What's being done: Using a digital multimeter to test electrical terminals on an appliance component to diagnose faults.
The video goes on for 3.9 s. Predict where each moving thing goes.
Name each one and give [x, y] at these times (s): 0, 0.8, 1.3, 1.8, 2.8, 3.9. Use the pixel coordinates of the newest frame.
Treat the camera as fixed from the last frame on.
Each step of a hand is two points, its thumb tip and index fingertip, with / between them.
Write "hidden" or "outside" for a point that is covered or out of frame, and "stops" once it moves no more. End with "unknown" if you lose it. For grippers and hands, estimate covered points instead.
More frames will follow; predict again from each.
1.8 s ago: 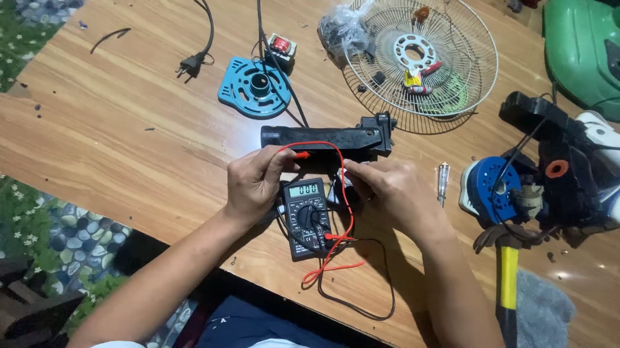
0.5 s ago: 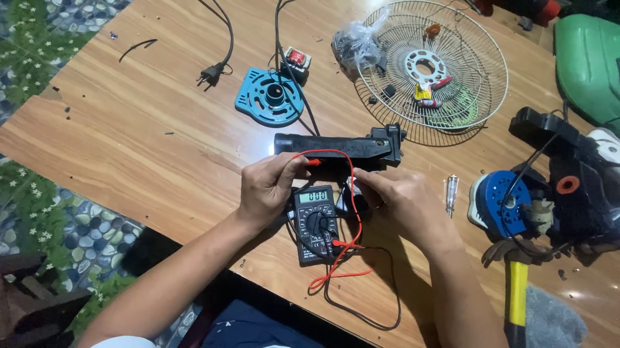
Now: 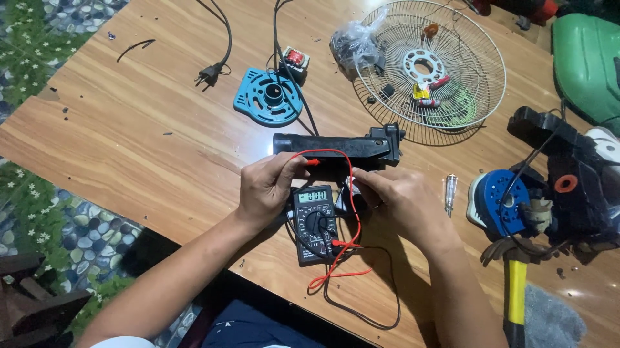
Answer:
red multimeter probe with lead: [311, 162] [310, 162] [310, 162] [309, 162] [298, 160] [310, 162]
left hand: [298, 159]/[309, 166] [298, 159]/[308, 167] [298, 158]/[308, 164] [295, 161]/[307, 165] [289, 158]/[294, 165] [288, 159]/[301, 163]
right hand: [375, 194]/[354, 175] [377, 197]/[354, 175] [374, 203]/[355, 176] [374, 198]/[355, 175] [376, 181]/[364, 174] [370, 182]/[359, 176]

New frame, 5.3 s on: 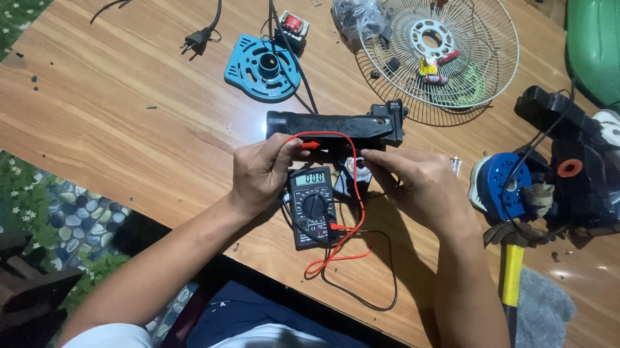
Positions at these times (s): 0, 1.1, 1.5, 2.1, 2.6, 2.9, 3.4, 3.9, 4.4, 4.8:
right hand: [374, 164]/[362, 159] [375, 169]/[362, 166] [376, 169]/[362, 163] [377, 169]/[361, 163] [374, 170]/[362, 162] [374, 171]/[363, 163] [375, 173]/[364, 165] [375, 170]/[362, 165] [371, 172]/[360, 165] [374, 177]/[357, 165]

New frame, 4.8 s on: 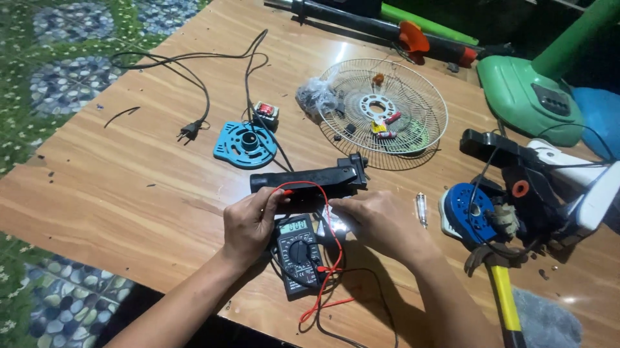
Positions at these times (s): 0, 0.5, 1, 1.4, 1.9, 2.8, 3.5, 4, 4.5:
red multimeter probe with lead: [286, 192] [276, 187] [273, 196] [280, 196] stops
left hand: [281, 192]/[285, 198] [272, 189]/[279, 186] [271, 197]/[279, 196] [278, 198]/[282, 201] [275, 198]/[279, 200] stops
right hand: [348, 214]/[332, 207] [340, 204]/[325, 195] [346, 209]/[335, 199] [346, 207]/[336, 199] [343, 209]/[333, 200] stops

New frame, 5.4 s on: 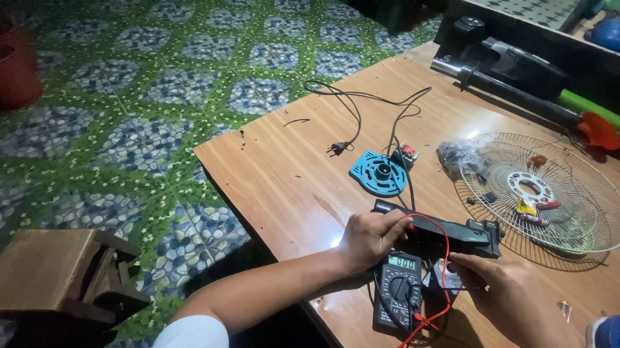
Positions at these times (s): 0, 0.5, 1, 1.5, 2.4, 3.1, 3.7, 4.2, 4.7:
right hand: [462, 273]/[451, 258] [462, 273]/[452, 257] [464, 275]/[450, 259] [463, 273]/[450, 259] [463, 273]/[450, 259] [463, 274]/[451, 258] [462, 273]/[449, 259] [460, 268]/[448, 252] [475, 270]/[459, 258]

